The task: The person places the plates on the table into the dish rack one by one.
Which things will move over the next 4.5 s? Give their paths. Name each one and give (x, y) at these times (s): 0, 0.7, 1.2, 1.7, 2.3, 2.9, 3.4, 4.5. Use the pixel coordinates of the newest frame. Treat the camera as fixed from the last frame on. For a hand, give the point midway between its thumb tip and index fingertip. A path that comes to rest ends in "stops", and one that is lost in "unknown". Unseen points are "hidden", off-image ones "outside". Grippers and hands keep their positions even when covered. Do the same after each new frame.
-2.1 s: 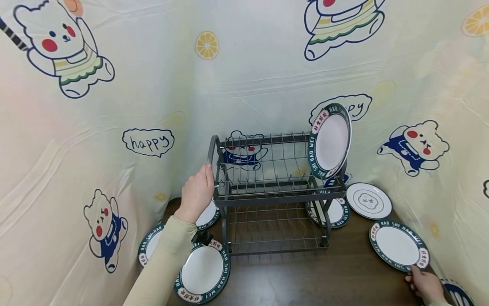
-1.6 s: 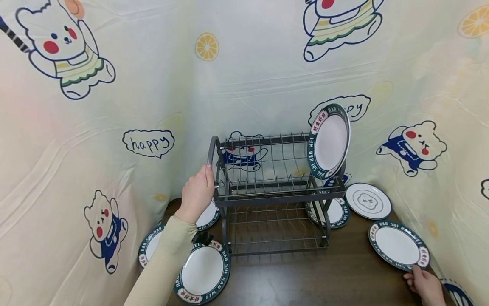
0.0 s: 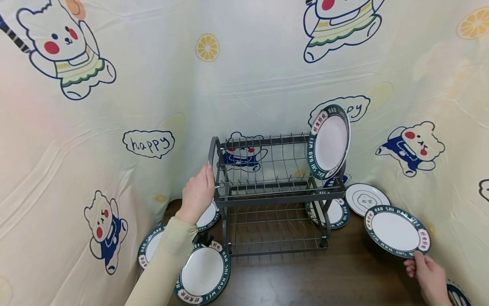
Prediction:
white plate with teal lettered rim: (397, 231) (403, 224) (406, 218) (408, 210) (415, 201) (422, 194) (424, 184) (436, 160)
right hand: (406, 256) (415, 249) (419, 242) (423, 235) (434, 226) (446, 218) (453, 210) (470, 192)

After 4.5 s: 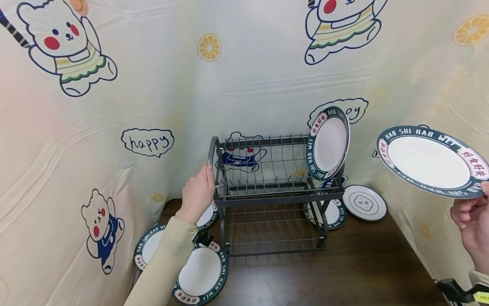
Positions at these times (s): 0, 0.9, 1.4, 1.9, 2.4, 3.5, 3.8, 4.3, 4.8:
white plate with teal lettered rim: (432, 162) (430, 146) (420, 136) (406, 124) (385, 118) (347, 105) (341, 105) (330, 109) (328, 110)
right hand: (465, 193) (468, 165) (458, 153) (442, 135) (421, 124) (378, 111) (370, 109) (357, 110) (352, 110)

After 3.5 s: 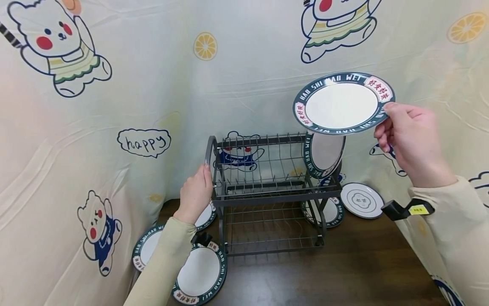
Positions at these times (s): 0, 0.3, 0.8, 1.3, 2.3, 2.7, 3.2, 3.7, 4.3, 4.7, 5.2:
white plate with teal lettered rim: (344, 104) (338, 103) (327, 107) (324, 109) (317, 121) (315, 126) (317, 131) (316, 139) (314, 143) (312, 146) (309, 147)
right hand: (374, 109) (366, 107) (353, 108) (348, 108) (340, 114) (336, 116) (333, 117) (330, 121) (326, 123) (321, 126) (318, 125)

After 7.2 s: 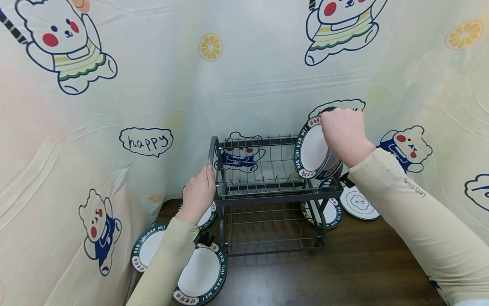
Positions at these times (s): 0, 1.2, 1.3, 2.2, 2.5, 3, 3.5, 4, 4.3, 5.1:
right hand: (322, 127) (324, 128) (325, 127) (354, 144) (358, 154) (364, 171) (365, 186) (363, 196) (361, 203) (356, 215)

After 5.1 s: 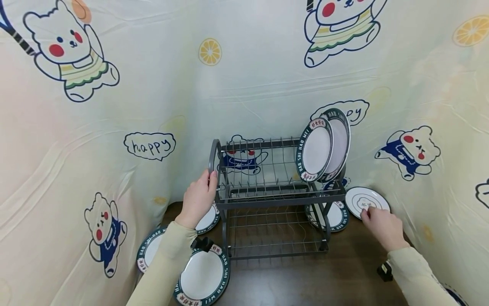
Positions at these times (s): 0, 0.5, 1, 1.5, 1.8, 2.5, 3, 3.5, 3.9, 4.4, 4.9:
right hand: (361, 218) (357, 221) (352, 223) (347, 228) (344, 230) (336, 235) (332, 236) (334, 233) (333, 232) (332, 232) (337, 229)

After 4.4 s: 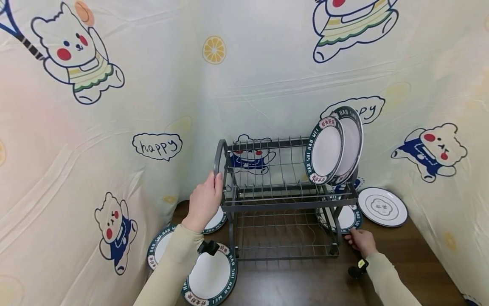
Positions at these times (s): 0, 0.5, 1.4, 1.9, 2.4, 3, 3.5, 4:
white plate with teal lettered rim: (339, 216) (343, 216) (358, 217) (366, 216) (376, 212) (391, 205) (400, 198) (412, 191)
right hand: (344, 235) (349, 232) (367, 234) (377, 233) (390, 230) (409, 223) (423, 217) (442, 211)

